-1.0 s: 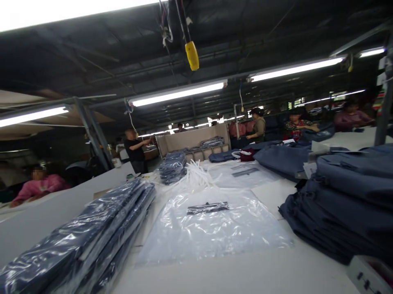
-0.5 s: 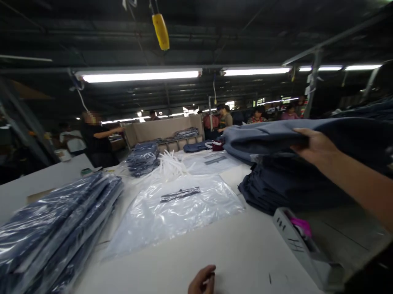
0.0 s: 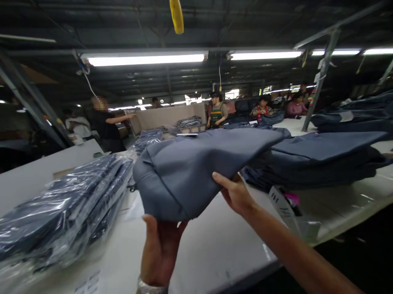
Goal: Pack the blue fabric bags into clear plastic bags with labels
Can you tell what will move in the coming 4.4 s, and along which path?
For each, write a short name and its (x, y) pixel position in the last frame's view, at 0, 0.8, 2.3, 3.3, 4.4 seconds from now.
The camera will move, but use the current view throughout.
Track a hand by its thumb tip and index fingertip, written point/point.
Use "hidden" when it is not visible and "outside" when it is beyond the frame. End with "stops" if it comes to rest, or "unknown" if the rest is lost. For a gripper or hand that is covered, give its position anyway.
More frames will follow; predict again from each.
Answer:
blue fabric bag: (200, 167) (195, 252) (227, 227) stops
black and white hang tags: hidden (175, 194) (180, 194) (181, 215) (176, 212)
left hand: (152, 210)/(162, 196) (137, 290)/(131, 284) (176, 195)/(164, 191) (174, 226)/(176, 215) (175, 221)/(169, 217)
right hand: (215, 172)/(215, 162) (225, 265)/(213, 250) (170, 263)/(170, 264) (180, 219)/(178, 205) (177, 229)/(175, 207)

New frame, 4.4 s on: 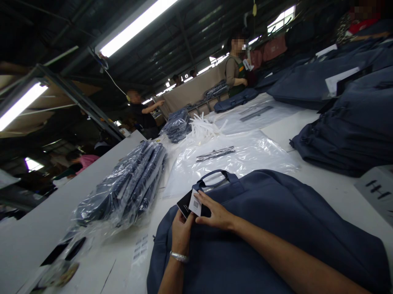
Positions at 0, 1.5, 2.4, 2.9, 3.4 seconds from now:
blue fabric bag: (261, 235) (261, 235) (260, 214) (254, 232) (240, 253)
black and white hang tags: (191, 204) (201, 209) (204, 217) (208, 208) (211, 215)
left hand: (195, 210)/(190, 203) (202, 216)/(204, 223) (204, 175)/(200, 171) (215, 226)/(219, 212) (214, 242)/(220, 229)
right hand: (197, 219)/(195, 194) (204, 209)/(203, 208) (206, 219)/(200, 213) (203, 215)/(203, 211) (210, 213)/(209, 202)

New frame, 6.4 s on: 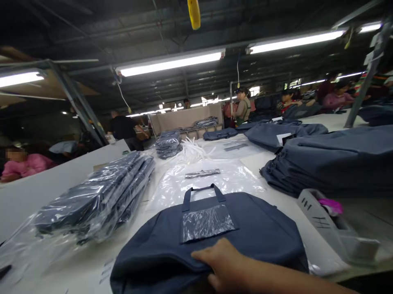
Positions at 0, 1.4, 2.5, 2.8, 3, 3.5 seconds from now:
blue fabric bag: (209, 245) (214, 253) (232, 213) stops
right hand: (208, 279)/(194, 258) (217, 243)/(212, 242) (179, 240)/(175, 241) (176, 244)/(176, 247) (179, 238)/(175, 240) (202, 186)/(199, 186)

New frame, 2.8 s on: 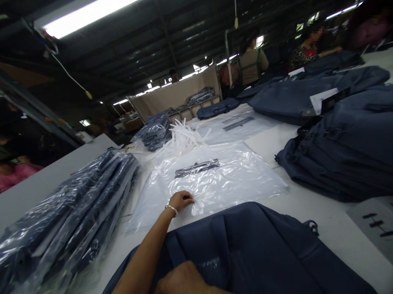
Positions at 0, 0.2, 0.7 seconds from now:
left hand: (194, 201)/(192, 200) (192, 194)/(192, 198) (192, 185)/(190, 185)
right hand: outside outside (184, 213)/(178, 212)

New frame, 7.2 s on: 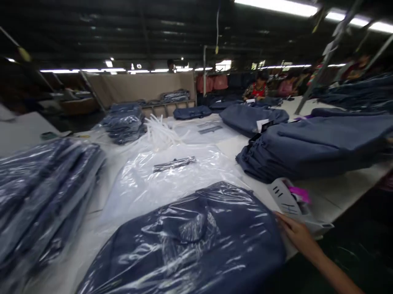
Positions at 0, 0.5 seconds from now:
right hand: (275, 219)/(268, 212) (277, 287)/outside

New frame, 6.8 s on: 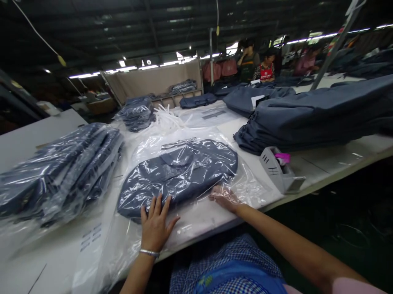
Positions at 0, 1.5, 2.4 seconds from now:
left hand: (175, 213)/(170, 196) (168, 202)/(178, 185) (175, 205)/(180, 188)
right hand: (212, 197)/(210, 200) (239, 221)/(228, 206) (254, 236)/(243, 226)

